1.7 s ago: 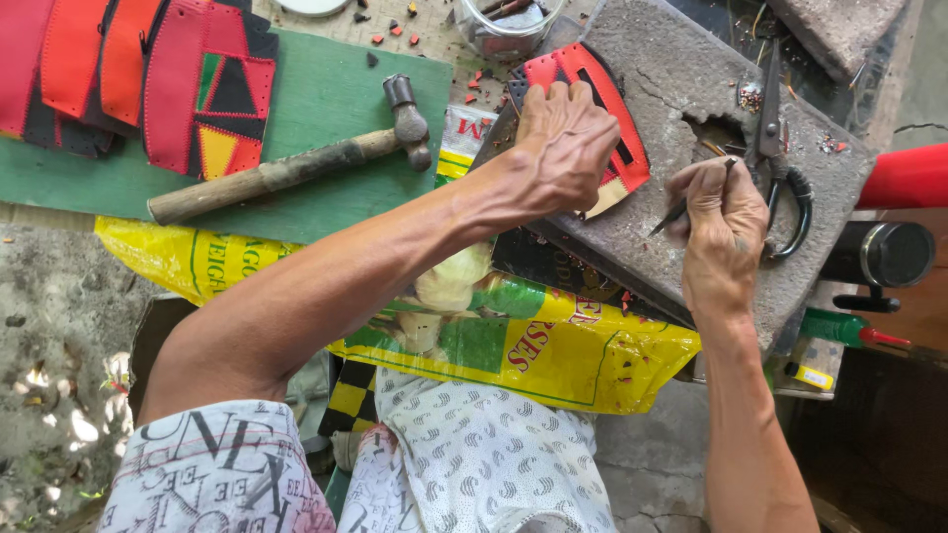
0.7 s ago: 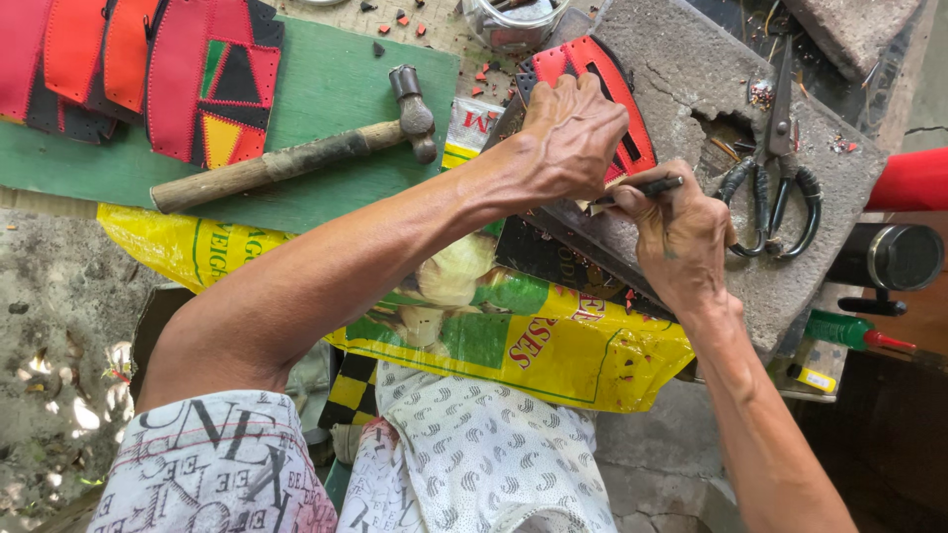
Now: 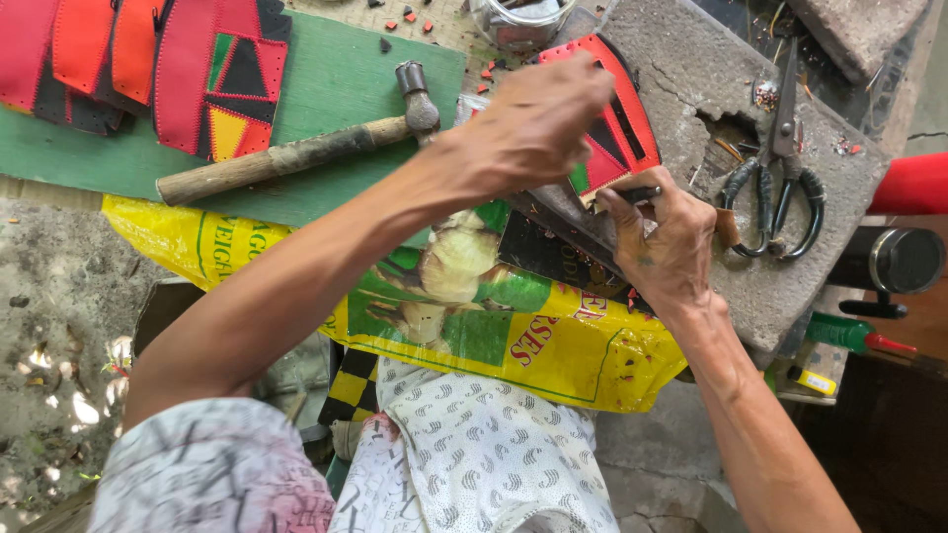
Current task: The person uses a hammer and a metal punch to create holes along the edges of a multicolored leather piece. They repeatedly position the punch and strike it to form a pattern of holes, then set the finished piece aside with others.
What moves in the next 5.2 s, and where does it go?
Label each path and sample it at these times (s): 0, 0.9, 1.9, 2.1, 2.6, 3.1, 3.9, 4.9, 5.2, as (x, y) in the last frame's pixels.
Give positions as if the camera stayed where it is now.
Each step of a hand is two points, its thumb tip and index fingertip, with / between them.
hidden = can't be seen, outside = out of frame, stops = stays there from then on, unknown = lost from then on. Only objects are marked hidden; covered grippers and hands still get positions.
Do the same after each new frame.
ball-peen hammer with wooden handle: (338, 144) (445, 153) (596, 194) (602, 196) (582, 170) (550, 170) (531, 112) (582, 173) (584, 181)
left hand: (579, 136)/(588, 98) (459, 180)/(438, 188) (589, 214)/(554, 196) (603, 204)/(564, 185) (570, 193)/(538, 184) (530, 176)/(518, 166) (544, 131)/(505, 127) (587, 199)/(547, 179) (580, 209)/(542, 189)
right hand: (598, 189)/(616, 189) (590, 194)/(603, 194) (597, 197)/(603, 185) (599, 197)/(595, 184) (598, 191)/(605, 180) (608, 186)/(616, 185) (616, 177)/(622, 183) (603, 191)/(610, 174) (605, 190)/(607, 170)

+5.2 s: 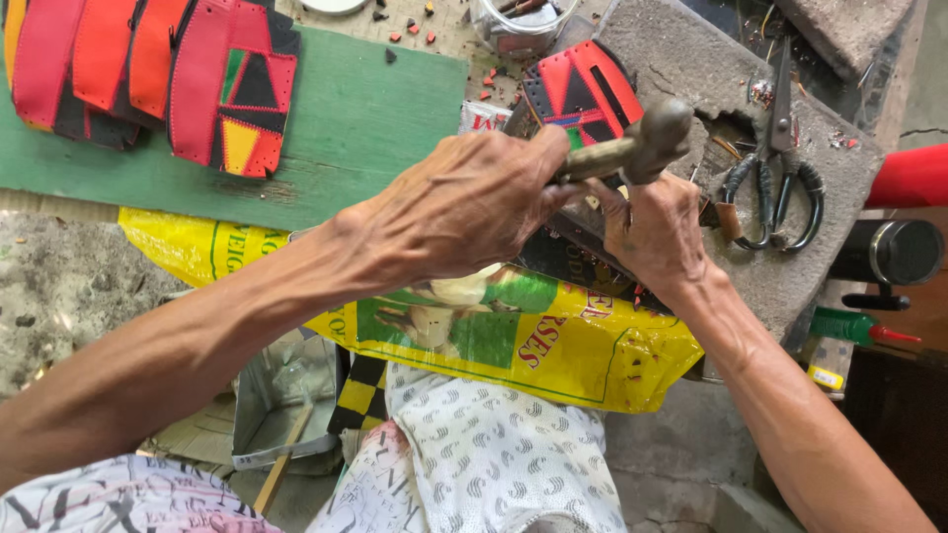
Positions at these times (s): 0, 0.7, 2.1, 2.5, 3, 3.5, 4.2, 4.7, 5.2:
ball-peen hammer with wooden handle: (572, 166) (559, 146) (526, 126) (517, 101) (569, 110) (582, 127) (608, 27) (526, 156) (571, 142)
dark metal hole punch: (610, 182) (607, 169) (640, 150) (630, 147) (621, 143) (616, 147) (607, 144) (638, 154) (658, 163)
red multicolored leather piece with slot: (585, 107) (585, 107) (585, 107) (585, 107) (585, 107) (585, 107) (585, 107) (631, 108) (619, 107)
left hand: (571, 195)/(533, 178) (589, 170)/(549, 147) (523, 150)/(494, 128) (525, 124)/(499, 105) (577, 147)/(542, 117) (584, 154)/(554, 127) (608, 109)/(572, 90) (525, 172)/(496, 160) (544, 149)/(529, 147)
right hand: (598, 179)/(599, 158) (586, 179)/(601, 167) (618, 145)/(622, 149) (613, 139)/(618, 147) (598, 143)/(612, 131) (593, 154)/(591, 134) (591, 152)/(597, 125) (614, 133)/(628, 144) (638, 152)/(641, 153)

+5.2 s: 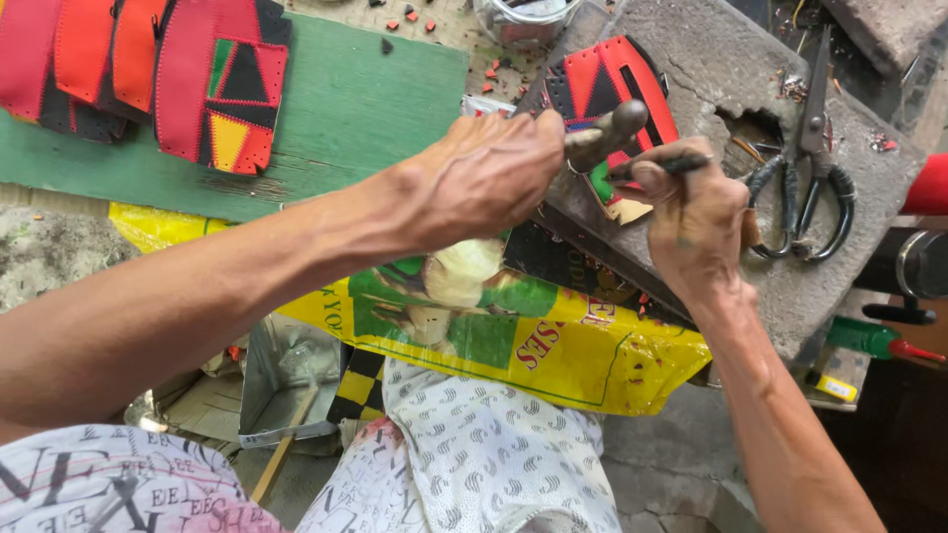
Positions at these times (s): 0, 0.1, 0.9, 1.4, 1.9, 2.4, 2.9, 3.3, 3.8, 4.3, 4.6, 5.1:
ball-peen hammer with wooden handle: (566, 145) (565, 128) (522, 117) (583, 135) (636, 71) (677, 18) (538, 151) (551, 154) (552, 150) (553, 147) (562, 129) (638, 111)
dark metal hole punch: (656, 169) (642, 161) (628, 159) (626, 160) (634, 156) (643, 152) (651, 149) (651, 180) (647, 171) (645, 172) (631, 167) (629, 166)
left hand: (538, 152)/(523, 149) (547, 145)/(525, 141) (529, 146)/(493, 124) (586, 169)/(555, 132) (628, 129)/(603, 95) (665, 89)/(669, 54) (522, 173)/(500, 161) (518, 173)/(509, 158) (516, 175)/(508, 160) (516, 174)/(509, 158) (567, 155)/(533, 139) (635, 169)/(581, 135)
right hand: (636, 157)/(640, 157) (627, 160)/(632, 162) (600, 156)/(618, 155) (601, 162)/(609, 155) (608, 159)/(618, 151) (616, 164)/(613, 145) (625, 139)/(636, 146) (646, 163)/(643, 167) (633, 164)/(633, 168) (621, 161)/(629, 169) (607, 166)/(622, 165) (613, 171)/(617, 161)

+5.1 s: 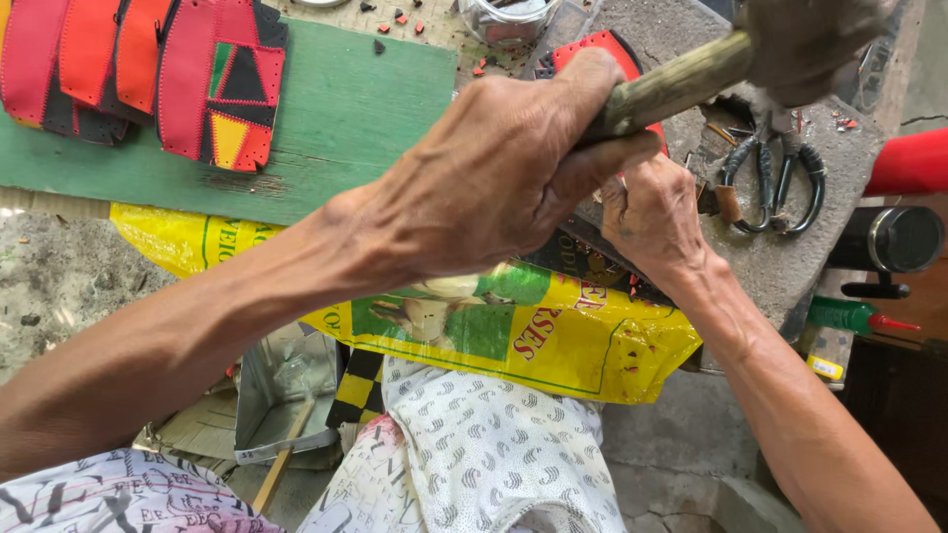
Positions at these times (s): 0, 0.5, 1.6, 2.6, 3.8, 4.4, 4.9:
ball-peen hammer with wooden handle: (619, 110) (586, 133) (519, 158) (542, 148) (549, 130) (694, 40) (546, 123)
dark metal hole punch: (617, 165) (615, 164) (618, 158) (665, 122) (636, 164) (632, 152) (628, 146)
red multicolored leather piece with slot: (610, 67) (610, 67) (614, 105) (620, 71) (583, 74) stops
left hand: (619, 165)/(567, 135) (594, 168)/(555, 147) (515, 181)/(485, 171) (527, 169)/(505, 159) (542, 149)/(516, 135) (688, 88)/(648, 67) (529, 143)/(508, 140)
right hand: (603, 170)/(606, 161) (594, 170)/(602, 156) (617, 156)/(605, 151) (658, 111)/(655, 115) (618, 156)/(626, 158) (617, 155)/(623, 148) (614, 148)/(621, 139)

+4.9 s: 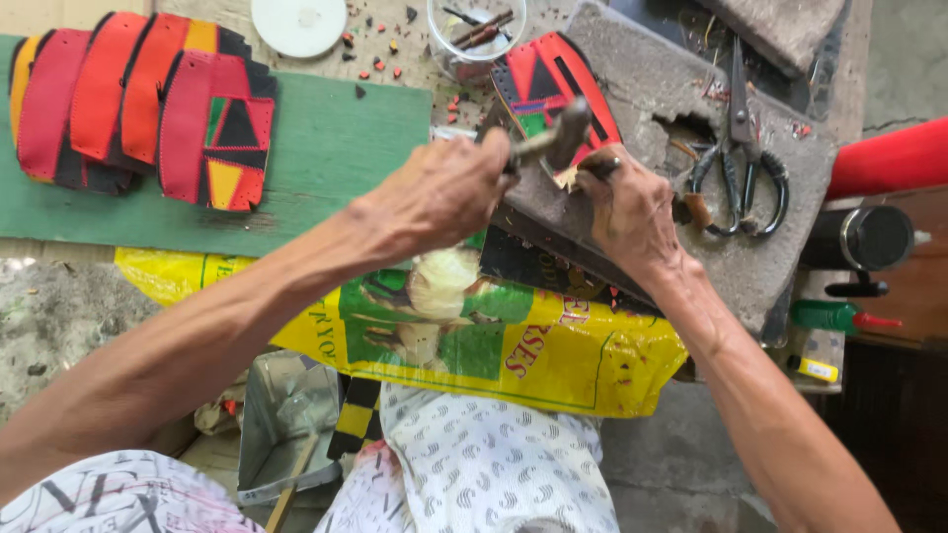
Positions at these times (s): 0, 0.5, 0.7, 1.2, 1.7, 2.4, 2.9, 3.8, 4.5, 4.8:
ball-peen hammer with wooden handle: (517, 151) (512, 174) (494, 169) (480, 171) (472, 147) (509, 145) (484, 157) (471, 169) (515, 109) (525, 136)
dark metal hole punch: (598, 167) (655, 134) (639, 129) (585, 165) (578, 166) (563, 171) (568, 165) stops
left hand: (503, 170)/(483, 168) (496, 196)/(476, 186) (479, 199)/(459, 187) (473, 193)/(450, 183) (476, 174)/(455, 152) (516, 163)/(484, 154) (471, 186)/(450, 174) (458, 199)/(441, 182) (531, 136)/(494, 122) (561, 154)/(518, 137)
right hand: (585, 170)/(591, 161) (653, 117)/(654, 136) (632, 122)/(635, 137) (577, 160)/(572, 163) (568, 158)/(569, 160) (545, 171)/(556, 168) (548, 173)/(556, 159) (566, 155)/(572, 158) (561, 170)/(563, 168) (565, 172)/(549, 154)

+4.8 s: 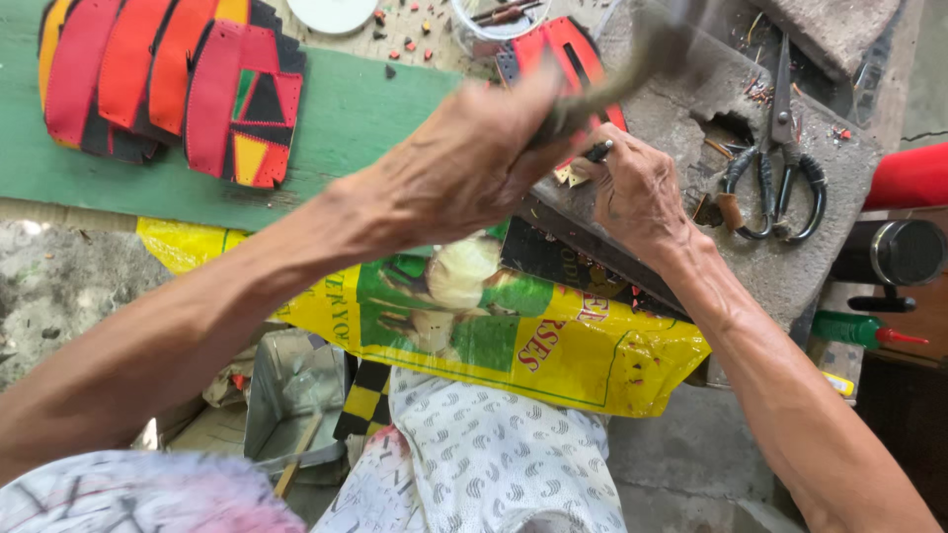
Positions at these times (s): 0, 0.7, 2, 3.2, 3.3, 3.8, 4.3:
ball-peen hammer with wooden handle: (563, 116) (499, 140) (517, 89) (580, 56) (559, 116) (537, 118) (509, 148)
dark metal hole punch: (595, 152) (651, 130) (601, 145) (594, 137) (594, 142) (582, 141) (606, 146)
red multicolored leather piece with slot: (570, 86) (555, 123) (615, 119) stops
left hand: (598, 135)/(555, 117) (530, 147)/(514, 149) (532, 116)/(504, 108) (576, 109)/(535, 74) (556, 139)/(522, 116) (548, 150)/(514, 128) (488, 173)/(480, 151)
right hand: (587, 162)/(574, 143) (640, 103)/(649, 126) (589, 138)/(593, 143) (576, 147)/(582, 141) (576, 151)/(577, 129) (572, 149)/(575, 132) (597, 129)/(597, 139)

